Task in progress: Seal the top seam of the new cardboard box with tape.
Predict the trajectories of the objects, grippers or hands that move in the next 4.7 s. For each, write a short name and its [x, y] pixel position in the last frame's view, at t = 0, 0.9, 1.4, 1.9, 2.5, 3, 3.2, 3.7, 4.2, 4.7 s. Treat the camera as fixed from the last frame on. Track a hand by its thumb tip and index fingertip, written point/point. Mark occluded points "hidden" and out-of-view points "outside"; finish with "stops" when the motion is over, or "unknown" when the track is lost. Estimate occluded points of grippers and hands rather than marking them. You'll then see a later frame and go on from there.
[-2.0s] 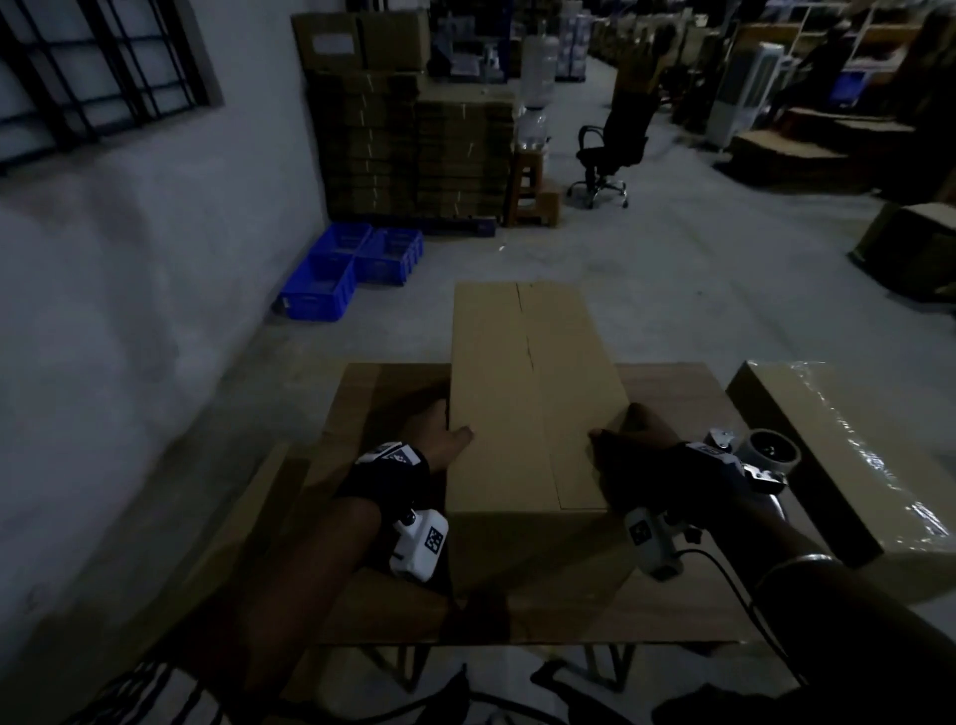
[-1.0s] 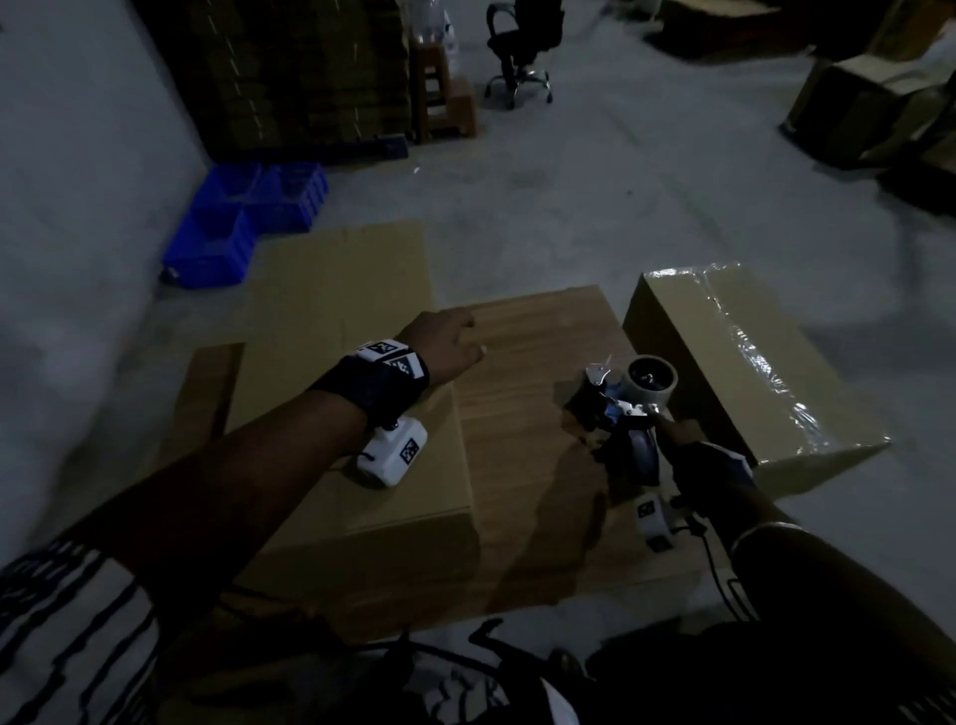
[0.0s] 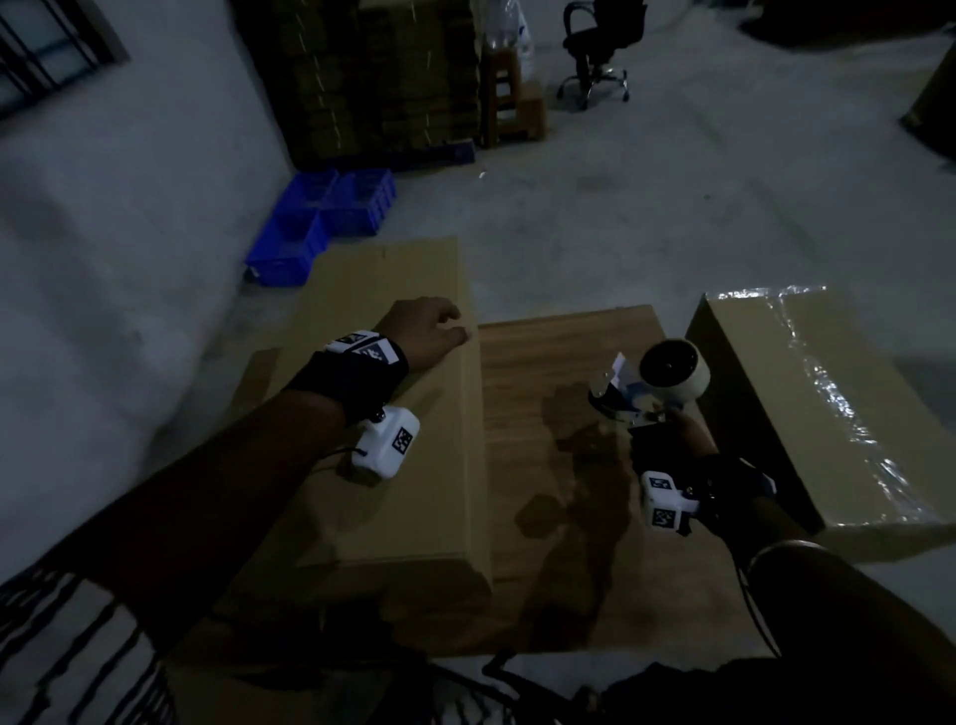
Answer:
long brown cardboard box: [391, 419] [452, 419] [481, 451] [473, 429] stops
handheld tape dispenser with clear tape roll: [654, 389] [378, 282] [355, 298] [361, 252] [377, 220] [388, 225] [388, 231] [417, 250] [398, 245] [398, 250]
left hand: [468, 331]/[456, 313] [314, 361]/[271, 355] [339, 397]/[290, 388] [330, 272]/[337, 291] [356, 246]/[377, 251] [386, 258]/[388, 269] [389, 259]/[376, 268] [410, 252]/[401, 259] [405, 264]/[400, 264] [395, 257]/[390, 264]
right hand: [665, 393]/[620, 407] [417, 266]/[412, 347] [396, 282]/[418, 366] [395, 247]/[381, 317] [415, 217]/[375, 284] [419, 226]/[380, 281] [419, 231]/[386, 281] [432, 256]/[428, 276] [390, 237]/[419, 267] [382, 240]/[431, 282]

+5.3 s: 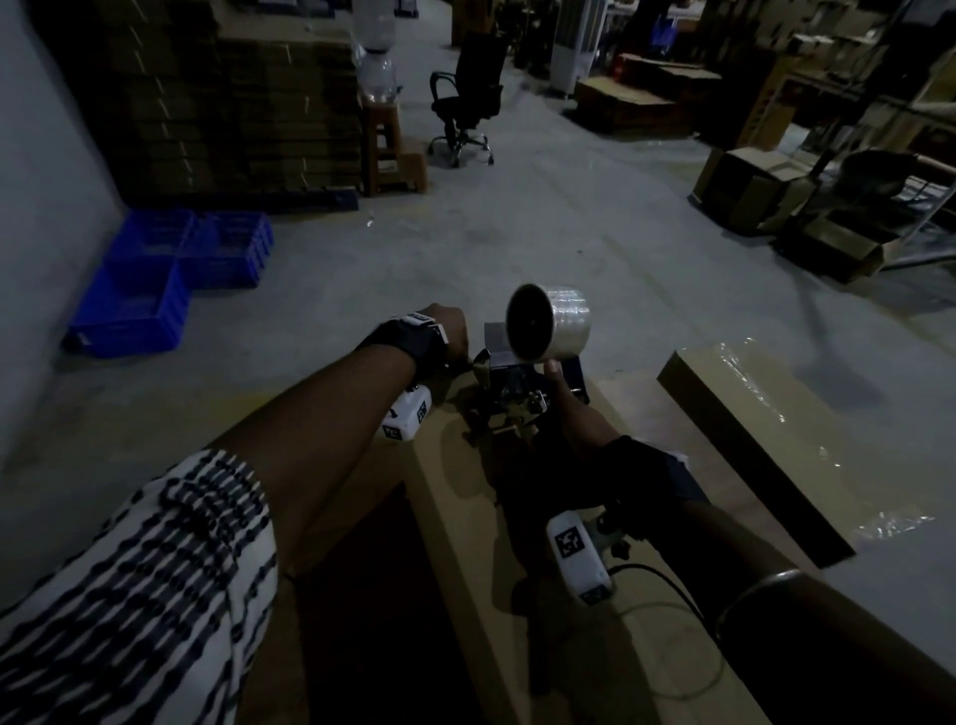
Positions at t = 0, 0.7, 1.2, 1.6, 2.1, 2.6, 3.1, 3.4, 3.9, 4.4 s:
handheld tape dispenser with clear tape roll: [532, 362] [569, 413] [575, 422] [570, 414] [587, 437] [604, 465] [599, 433] [601, 426] [626, 462] [661, 503]
left hand: [461, 361]/[449, 363] [468, 355]/[454, 346] [482, 372]/[496, 360] [490, 405]/[505, 393] [491, 410]/[504, 391] [506, 428]/[510, 384] [517, 437]/[515, 412] [522, 408]/[524, 384] [524, 424]/[521, 392] [546, 450]/[541, 393]
right hand: [546, 350]/[536, 390] [597, 407]/[575, 438] [600, 406]/[578, 439] [594, 397]/[566, 431] [619, 433]/[577, 462] [638, 463]/[600, 498] [636, 427]/[599, 463] [637, 421]/[594, 465] [664, 458]/[625, 499] [706, 502]/[661, 528]

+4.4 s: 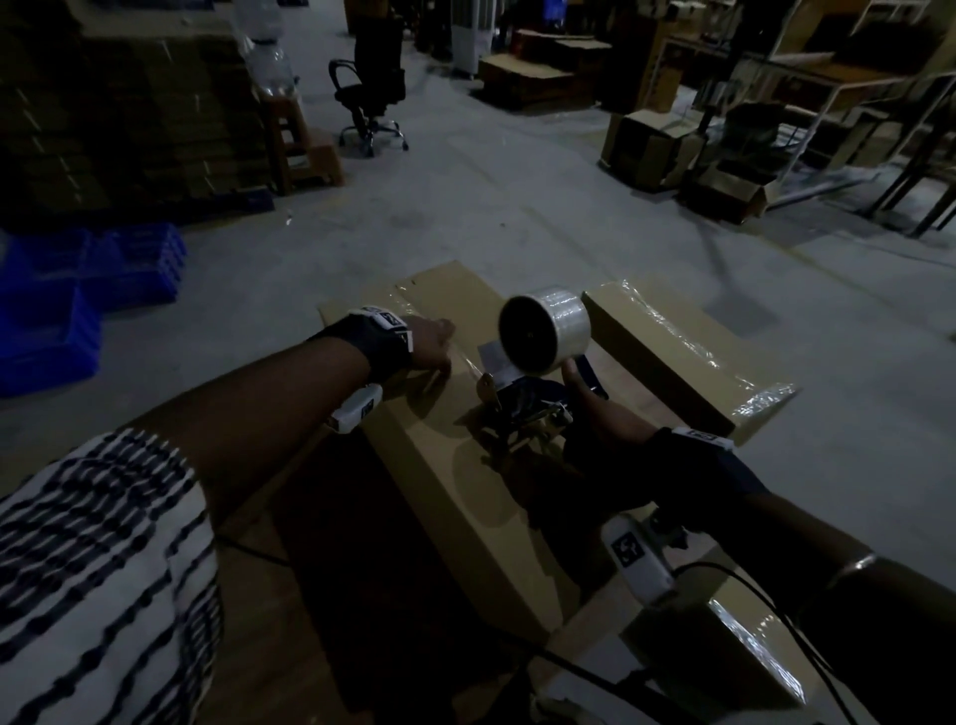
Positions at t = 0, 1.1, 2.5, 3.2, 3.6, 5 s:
handheld tape dispenser with clear tape roll: [535, 371] [532, 349] [533, 337] [584, 372] [578, 369] [606, 365]
left hand: [455, 365]/[448, 322] [444, 350]/[454, 331] [475, 374]/[484, 369] [478, 372]/[496, 345] [493, 376]/[502, 344] [457, 382]/[481, 379]
right hand: [562, 358]/[542, 394] [550, 330]/[537, 393] [553, 314]/[545, 371] [621, 366]/[601, 438] [613, 363]/[584, 420] [632, 365]/[647, 453]

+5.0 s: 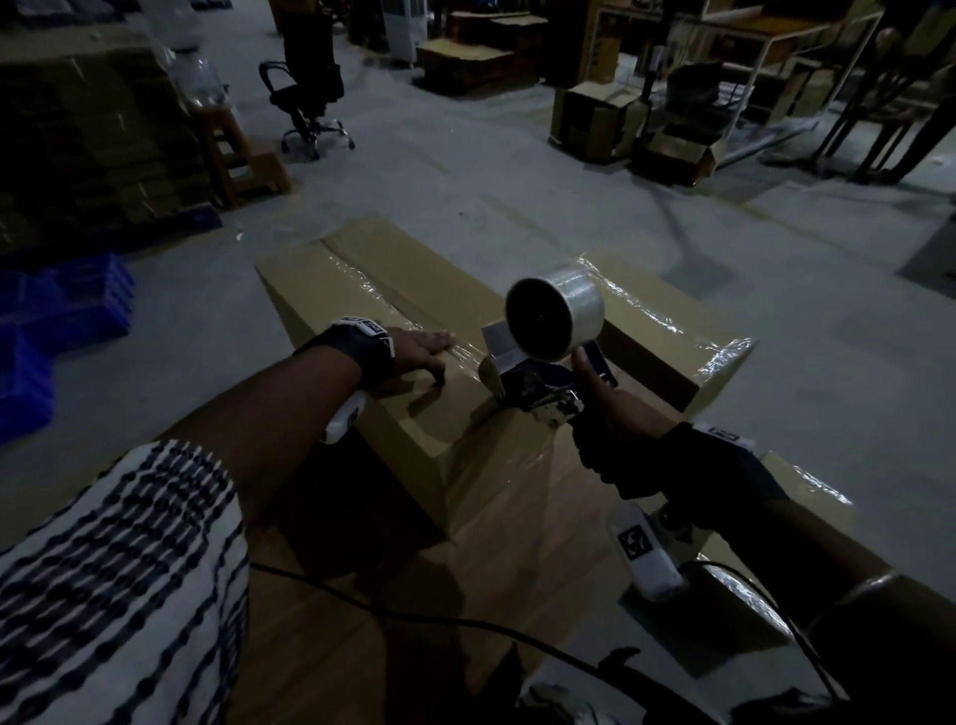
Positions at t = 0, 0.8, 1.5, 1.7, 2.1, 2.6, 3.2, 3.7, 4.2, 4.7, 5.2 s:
long brown cardboard box: [403, 351] [403, 351] [403, 351] [403, 351] [403, 351] [403, 351] [403, 351] [403, 351] [403, 351] [403, 351] [433, 330]
handheld tape dispenser with clear tape roll: [545, 348] [564, 389] [553, 357] [567, 370] [575, 367] [590, 388] [579, 394] [566, 389] [613, 380] [635, 370] [642, 347]
left hand: [413, 382]/[437, 376] [450, 369]/[452, 317] [484, 373]/[491, 341] [482, 374]/[488, 336] [484, 373]/[489, 332] [502, 367]/[490, 331] [510, 364]/[517, 360] [506, 376]/[505, 364] [526, 365]/[529, 358] [516, 354]/[521, 292] [515, 354]/[473, 321]
right hand: [571, 345]/[596, 431] [584, 396]/[578, 476] [570, 358]/[569, 432] [586, 370]/[581, 437] [603, 370]/[576, 437] [614, 397]/[595, 460] [608, 410]/[589, 454] [593, 399]/[577, 443] [642, 384]/[612, 436] [666, 373]/[630, 422] [676, 351]/[631, 407]

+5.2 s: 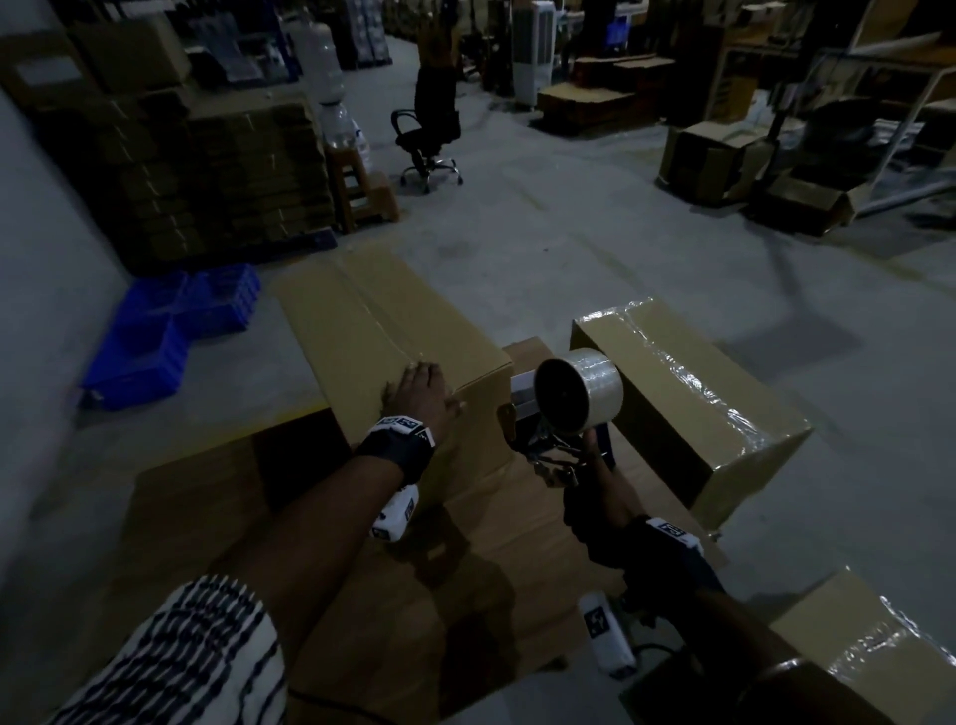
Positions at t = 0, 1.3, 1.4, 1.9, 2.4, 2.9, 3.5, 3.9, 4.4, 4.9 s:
long brown cardboard box: [396, 366] [419, 408] [414, 396] stops
handheld tape dispenser with clear tape roll: [565, 417] [325, 380] [323, 371] [317, 342] [314, 347] [298, 381] [251, 403] [276, 407] stops
left hand: [463, 401]/[433, 363] [293, 453]/[311, 431] [271, 420]/[288, 420] [258, 385]/[270, 388] [253, 394]/[278, 414] [253, 428]/[240, 442] [240, 415]/[223, 435] [232, 410]/[222, 435] [230, 414]/[225, 437] [230, 430]/[207, 440]
right hand: [586, 428]/[553, 479] [348, 377]/[335, 441] [355, 367]/[341, 440] [348, 323]/[333, 409] [350, 331]/[350, 406] [318, 369]/[327, 438] [272, 396]/[321, 466] [269, 406]/[337, 471] [259, 398]/[313, 455] [267, 398]/[318, 454]

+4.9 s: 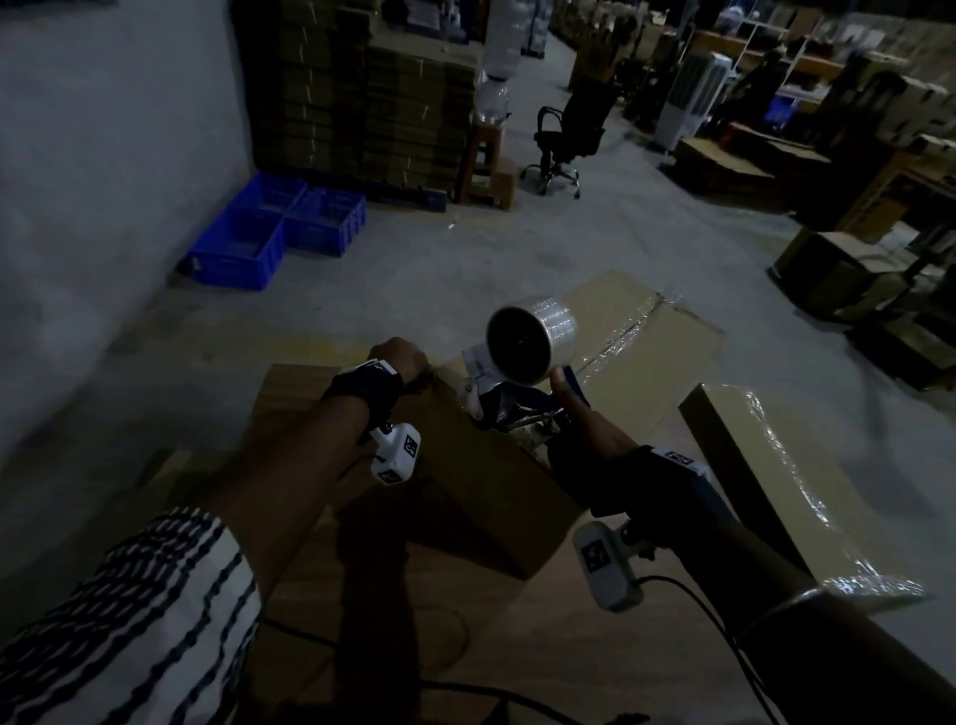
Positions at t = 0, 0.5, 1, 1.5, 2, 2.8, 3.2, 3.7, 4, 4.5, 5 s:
long brown cardboard box: [563, 404] [563, 404] [563, 404] [563, 404] [563, 404] [563, 404] [563, 404] [566, 405] [570, 404] [587, 407] [602, 418]
handheld tape dispenser with clear tape roll: [521, 374] [522, 374] [522, 375] [544, 391] [583, 417] [584, 419] [578, 419] [580, 423] [588, 423] [631, 448] [630, 447]
left hand: [421, 371]/[412, 374] [438, 349]/[425, 374] [450, 363]/[439, 377] [455, 358]/[443, 372] [459, 358]/[446, 365] [444, 379]/[453, 355] [439, 390]/[425, 347] [486, 425]/[494, 392] [481, 417]/[491, 390] [492, 422]/[501, 386] [525, 452]/[532, 425]
right hand: [551, 373]/[526, 435] [547, 373]/[534, 429] [547, 372]/[537, 439] [572, 392]/[567, 468] [614, 419]/[645, 510] [620, 415]/[638, 510] [612, 417]/[624, 513] [611, 416]/[636, 512] [612, 416]/[638, 510] [665, 457]/[648, 545] [668, 454]/[637, 524]

